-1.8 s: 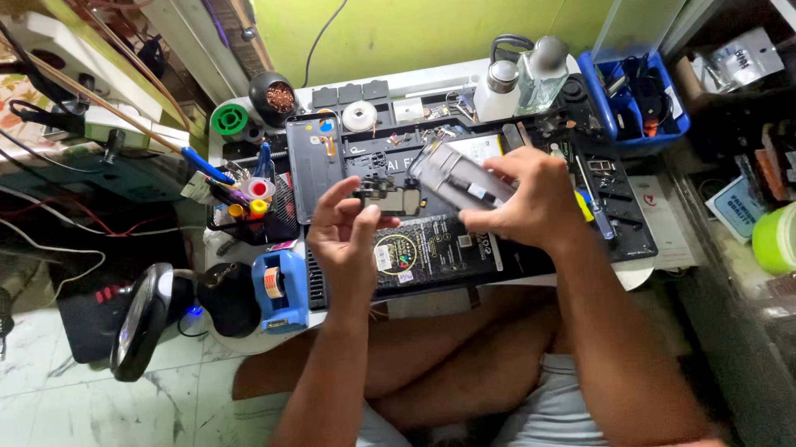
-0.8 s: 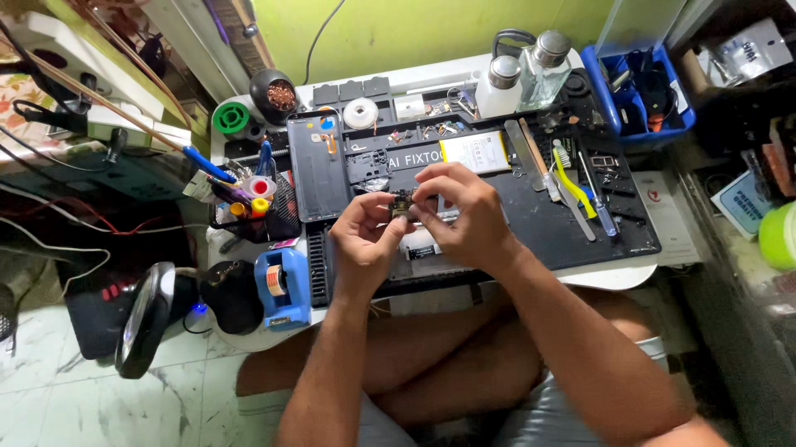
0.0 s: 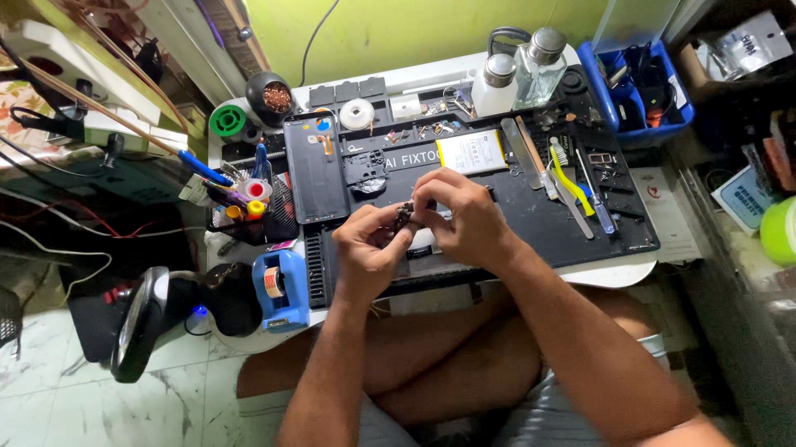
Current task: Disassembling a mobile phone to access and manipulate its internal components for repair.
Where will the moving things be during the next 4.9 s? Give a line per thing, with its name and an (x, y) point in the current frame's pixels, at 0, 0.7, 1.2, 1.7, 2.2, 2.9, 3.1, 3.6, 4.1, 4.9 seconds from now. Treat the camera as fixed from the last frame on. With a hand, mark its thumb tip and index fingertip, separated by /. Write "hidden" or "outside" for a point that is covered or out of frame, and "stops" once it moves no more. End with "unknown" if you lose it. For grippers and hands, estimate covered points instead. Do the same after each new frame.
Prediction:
phone circuit board: (402, 217) (395, 199) (398, 202) (402, 208) (409, 220) (409, 221) (407, 213) (402, 207) (408, 212) (407, 215)
left hand: (412, 227)/(404, 205) (390, 213)/(380, 196) (392, 213)/(384, 195) (398, 215)/(388, 196) (397, 210)/(392, 196) (396, 210)/(392, 196) (390, 208)/(381, 190) (386, 208)/(378, 190) (400, 215)/(391, 197) (400, 224)/(402, 222)
right hand: (414, 210)/(418, 216) (446, 188)/(447, 183) (440, 188)/(437, 185) (416, 203)/(407, 201) (419, 217)/(414, 217) (422, 214)/(424, 217) (429, 189)/(431, 192) (448, 197)/(441, 179) (411, 206)/(410, 202) (420, 231)/(413, 228)

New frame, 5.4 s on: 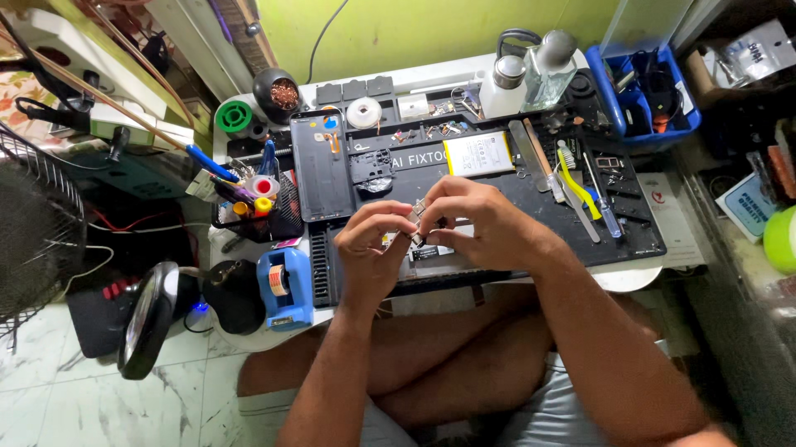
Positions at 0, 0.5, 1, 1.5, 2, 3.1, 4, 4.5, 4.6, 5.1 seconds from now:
phone circuit board: (415, 221) (418, 226) (417, 219) (402, 195) (407, 196) (418, 216) (428, 215) (428, 215) (425, 223) (424, 222)
yellow cleaning brush: (576, 185) (576, 185) (576, 185) (576, 185) (568, 155) (455, 232) (440, 251) (451, 253) (464, 227) (462, 227)
left hand: (414, 227)/(414, 229) (420, 228)/(421, 233) (414, 225)/(411, 220) (395, 210)/(382, 205) (403, 216)/(367, 195) (427, 243)/(400, 199) (432, 252)/(411, 207) stops
right hand: (427, 237)/(423, 234) (426, 242)/(431, 243) (426, 220)/(419, 209) (440, 182)/(434, 184) (569, 163)/(577, 151) (440, 221)/(436, 206) (416, 235)/(416, 230) (424, 236)/(422, 232) (445, 215)/(438, 212) (441, 218)/(439, 215)

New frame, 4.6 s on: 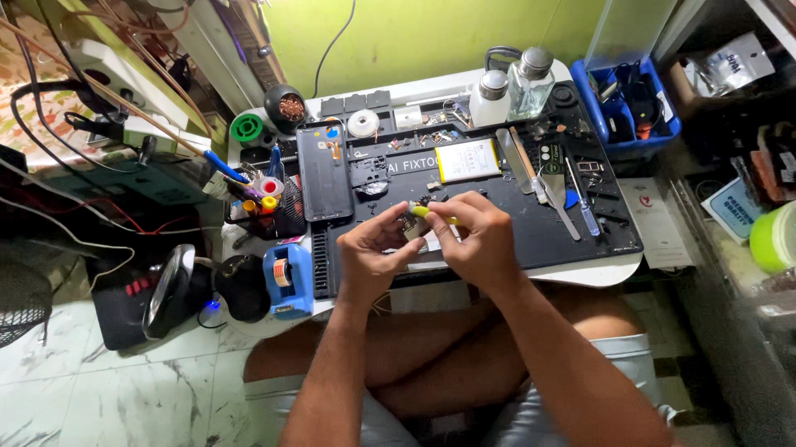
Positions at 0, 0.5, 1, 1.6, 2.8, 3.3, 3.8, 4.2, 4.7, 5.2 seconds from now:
yellow cleaning brush: (435, 216) (434, 216) (434, 216) (432, 225) (425, 234) (434, 225) (441, 212) (437, 218) (439, 213) (429, 230)
right hand: (432, 213)/(425, 210) (428, 216)/(425, 212) (429, 213)/(426, 211) (424, 221)/(420, 220) (415, 231)/(413, 227) (427, 221)/(424, 217) (434, 205)/(434, 204) (431, 215)/(431, 211) (434, 208)/(433, 205) (420, 229)/(422, 227)

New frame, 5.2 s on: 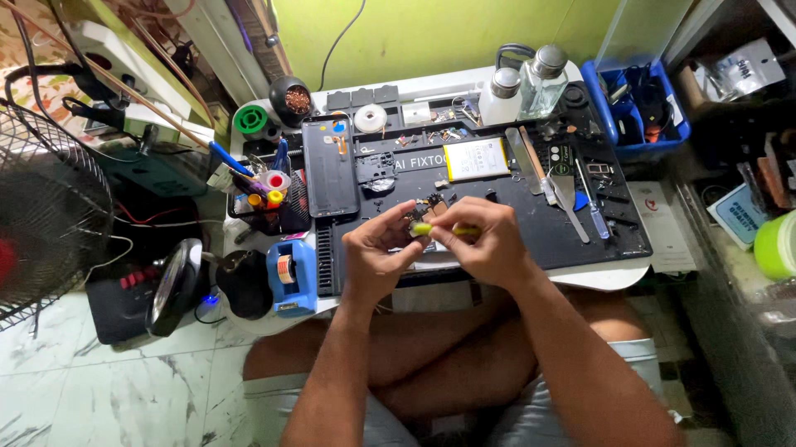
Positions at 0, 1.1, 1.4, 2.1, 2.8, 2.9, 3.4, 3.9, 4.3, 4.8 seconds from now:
phone circuit board: (427, 214) (422, 220) (427, 219) (424, 220) (415, 212) (414, 209) (408, 213) (406, 213) (409, 214) (424, 218)
yellow cleaning brush: (443, 230) (447, 219) (461, 210) (463, 209) (468, 207) (468, 207) (457, 216) (440, 238) (488, 188) (470, 199)
left hand: (428, 243)/(412, 202) (429, 243)/(411, 204) (429, 243)/(411, 204) (429, 243)/(413, 203) (427, 241)/(383, 181) (426, 238)/(387, 181) (430, 245)/(390, 185) (429, 246)/(391, 189) (432, 242)/(394, 188) (439, 253)/(404, 198)
right hand: (428, 228)/(430, 226) (436, 216)/(436, 213) (455, 203)/(451, 203) (449, 209)/(452, 198) (445, 210)/(442, 205) (443, 209)/(444, 202) (436, 222)/(439, 205) (422, 236)/(420, 231) (478, 183)/(474, 172) (449, 210)/(443, 201)

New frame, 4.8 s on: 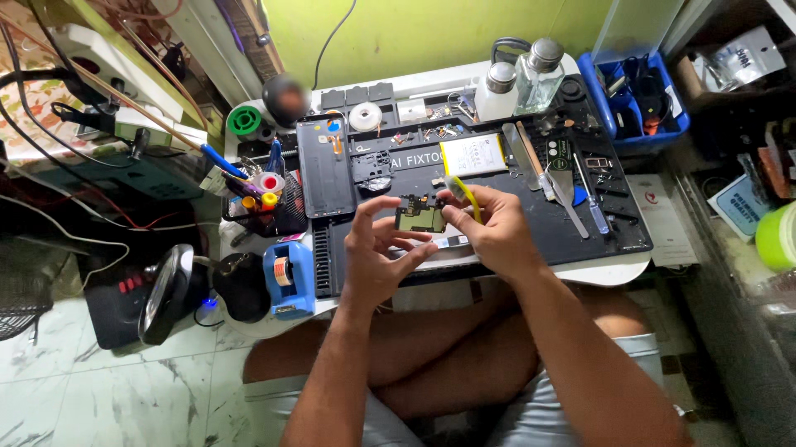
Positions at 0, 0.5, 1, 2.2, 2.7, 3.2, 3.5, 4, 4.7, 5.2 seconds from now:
yellow cleaning brush: (466, 196) (468, 201) (460, 222) stops
left hand: (436, 252)/(400, 197) (437, 250)/(420, 208) (436, 249)/(421, 209) (405, 225)/(396, 192) (421, 233)/(412, 205) (423, 234)/(419, 209) stops
right hand: (446, 207)/(440, 199) (444, 210)/(450, 199) (428, 223)/(428, 218) (429, 227)/(437, 219) (439, 212)/(438, 202) (435, 220)/(431, 203) (432, 217)/(430, 204) (430, 218)/(428, 210) (441, 217)/(438, 220) (429, 216)/(434, 215)

